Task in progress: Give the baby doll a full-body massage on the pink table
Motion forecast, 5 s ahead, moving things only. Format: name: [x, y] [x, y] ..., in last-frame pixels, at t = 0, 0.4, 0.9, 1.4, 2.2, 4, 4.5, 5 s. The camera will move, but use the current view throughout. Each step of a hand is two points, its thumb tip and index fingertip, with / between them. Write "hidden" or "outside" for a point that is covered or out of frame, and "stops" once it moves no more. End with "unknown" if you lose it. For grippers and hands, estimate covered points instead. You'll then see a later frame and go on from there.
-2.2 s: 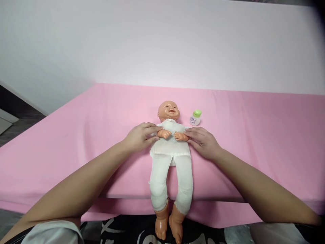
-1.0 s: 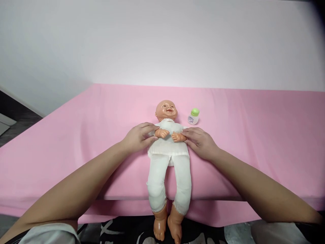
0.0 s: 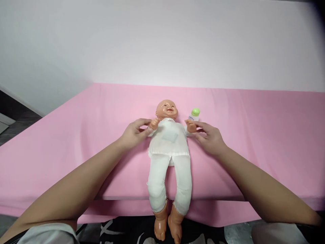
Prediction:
left hand: [153, 129]/[154, 123] [156, 132]/[158, 124] [141, 118]/[139, 121] [159, 137]/[162, 129] [137, 125]/[132, 115] [168, 167]/[172, 147] [169, 173]/[180, 162] unknown
right hand: [192, 133]/[191, 123] [189, 134]/[186, 124] [204, 124]/[209, 118] [191, 136]/[182, 131] [203, 123]/[207, 119] [201, 121]/[207, 111] unknown

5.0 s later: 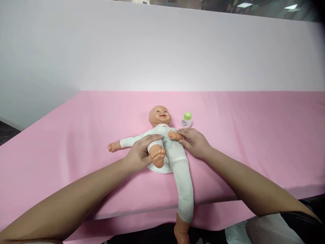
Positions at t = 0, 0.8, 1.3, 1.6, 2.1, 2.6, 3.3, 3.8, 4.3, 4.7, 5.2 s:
right hand: [179, 140]/[175, 133] [195, 125]/[205, 114] [181, 139]/[174, 131] [191, 129]/[194, 114] [196, 124]/[205, 113] [178, 141]/[174, 130] [196, 126]/[203, 119] [181, 139]/[174, 130] [197, 125]/[199, 121] [188, 130]/[189, 122] [189, 130]/[190, 118]

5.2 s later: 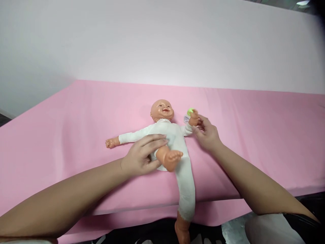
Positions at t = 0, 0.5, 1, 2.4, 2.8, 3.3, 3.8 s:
left hand: [163, 158]/[169, 143] [168, 191]/[185, 186] [161, 147]/[165, 133] [165, 160]/[171, 146] [172, 201]/[186, 193] [169, 171]/[171, 158] [156, 141]/[149, 131]
right hand: [192, 127]/[194, 114] [200, 123]/[204, 118] [185, 135]/[178, 127] [186, 137]/[178, 131] [189, 134]/[185, 123] [203, 122]/[206, 116] [200, 125]/[197, 130]

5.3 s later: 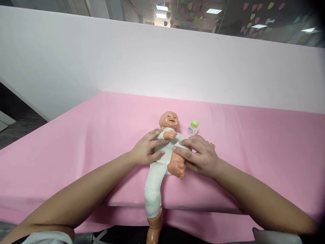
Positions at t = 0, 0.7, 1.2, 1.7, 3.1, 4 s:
left hand: [163, 151]/[168, 140] [145, 127]/[139, 120] [159, 144]/[160, 127] [162, 147]/[164, 132] [147, 131]/[142, 120] [159, 143]/[169, 136]
right hand: [182, 155]/[173, 151] [176, 218]/[173, 204] [177, 199]/[170, 183] [177, 176]/[174, 152] [177, 196]/[169, 183] [176, 158]/[171, 148]

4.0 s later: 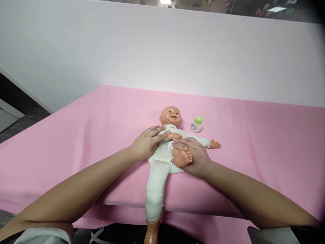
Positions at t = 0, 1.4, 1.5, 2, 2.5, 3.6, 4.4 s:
left hand: [160, 139]/[170, 133] [159, 138]/[169, 131] [159, 135]/[166, 127] [147, 124]/[144, 117] [161, 139]/[168, 129] [160, 135]/[163, 123] [144, 123]/[135, 115]
right hand: [177, 157]/[172, 146] [179, 150]/[175, 138] [180, 153]/[175, 142] [168, 226]/[169, 210] [181, 155]/[175, 146] [178, 195]/[169, 183] [176, 205]/[169, 194]

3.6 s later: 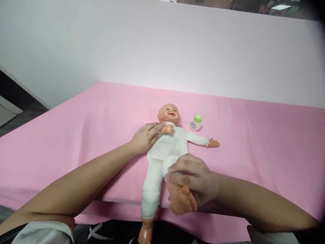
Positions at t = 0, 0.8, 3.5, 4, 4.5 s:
baby doll with white cloth body: [168, 152] [168, 152] [159, 144] [167, 142] [166, 142]
left hand: [159, 133]/[163, 122] [143, 121]/[135, 112] unknown
right hand: [176, 193]/[167, 181] [174, 203]/[167, 192] [188, 141]/[183, 130] [188, 136]/[184, 132] [166, 164]/[168, 136]

